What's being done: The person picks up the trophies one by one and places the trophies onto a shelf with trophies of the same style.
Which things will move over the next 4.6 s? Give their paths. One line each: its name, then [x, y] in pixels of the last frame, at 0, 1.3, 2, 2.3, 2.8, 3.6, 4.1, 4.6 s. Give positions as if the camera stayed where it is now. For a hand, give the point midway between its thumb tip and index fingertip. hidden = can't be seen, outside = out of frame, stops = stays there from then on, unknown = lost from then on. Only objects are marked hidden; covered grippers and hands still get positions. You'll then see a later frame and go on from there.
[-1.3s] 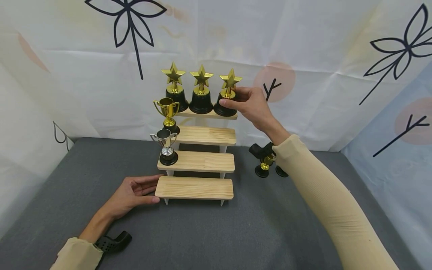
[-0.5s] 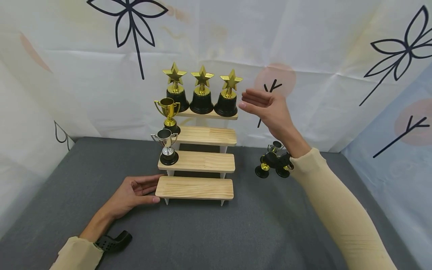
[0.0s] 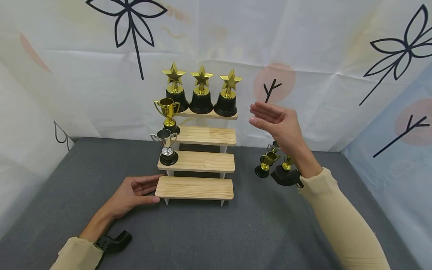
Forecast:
right hand: [253, 112] [270, 147] [293, 144] [300, 144] [300, 152] [289, 164] [285, 165] [283, 166]

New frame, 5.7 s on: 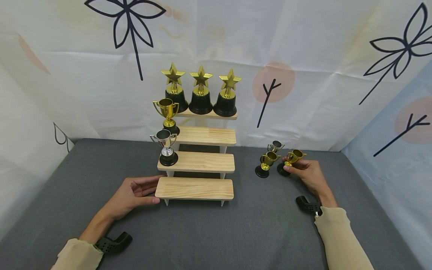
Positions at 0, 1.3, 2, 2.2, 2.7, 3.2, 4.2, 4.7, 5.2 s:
gold cup trophy with black base: [290, 162] [296, 152] [297, 150] [294, 151] [291, 152] [284, 152] [263, 147] [251, 138] [238, 132]
right hand: [284, 163] [289, 155] [288, 153] [285, 154] [282, 155] [274, 157] [254, 153] [242, 145] [230, 137]

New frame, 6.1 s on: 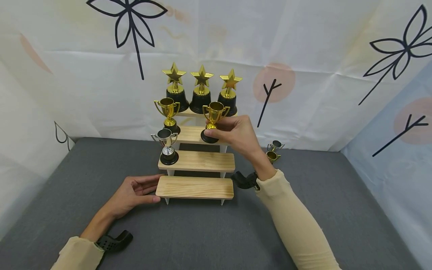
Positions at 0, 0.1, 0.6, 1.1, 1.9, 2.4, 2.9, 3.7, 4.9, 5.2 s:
gold cup trophy with black base: [213, 121] [211, 121] [204, 119] [202, 119] stops
right hand: [205, 128] [203, 128] [197, 126] [194, 126] [192, 126] [192, 126] [192, 127] [193, 126] [213, 128] [221, 133]

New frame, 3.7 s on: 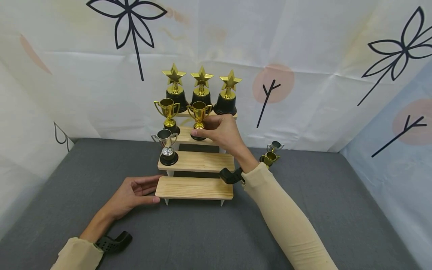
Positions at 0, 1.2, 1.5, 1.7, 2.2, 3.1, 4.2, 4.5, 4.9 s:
right hand: [192, 127] [212, 129] [221, 134] [227, 139] [244, 150] [270, 149] [273, 156] [269, 159] [264, 164]

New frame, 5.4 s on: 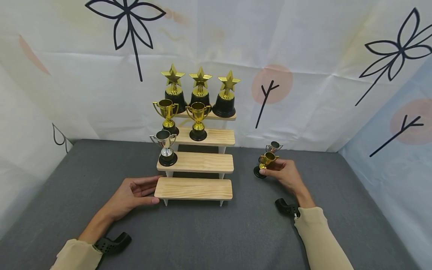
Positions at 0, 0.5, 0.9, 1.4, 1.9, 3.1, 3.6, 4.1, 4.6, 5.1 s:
gold cup trophy with black base: [265, 164] [265, 164] [265, 164] [265, 164] [264, 164] [267, 158] [266, 155] [262, 150] [254, 140] [246, 130]
right hand: [261, 167] [261, 168] [260, 168] [259, 168] [258, 167] [258, 160] [259, 159] [255, 155] [250, 146] [241, 136]

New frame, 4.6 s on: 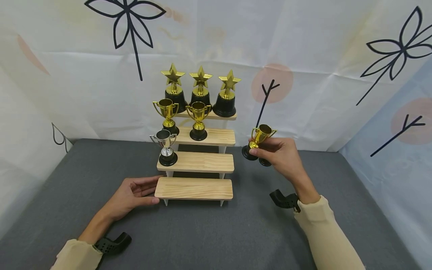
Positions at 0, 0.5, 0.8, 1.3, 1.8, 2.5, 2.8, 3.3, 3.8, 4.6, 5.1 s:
gold cup trophy with black base: [257, 141] [249, 130] [244, 126] [235, 124] [231, 124] stops
right hand: [250, 146] [242, 136] [236, 132] [228, 130] [224, 130] [222, 129] [222, 129] [222, 130] [224, 129] [243, 140] [250, 147]

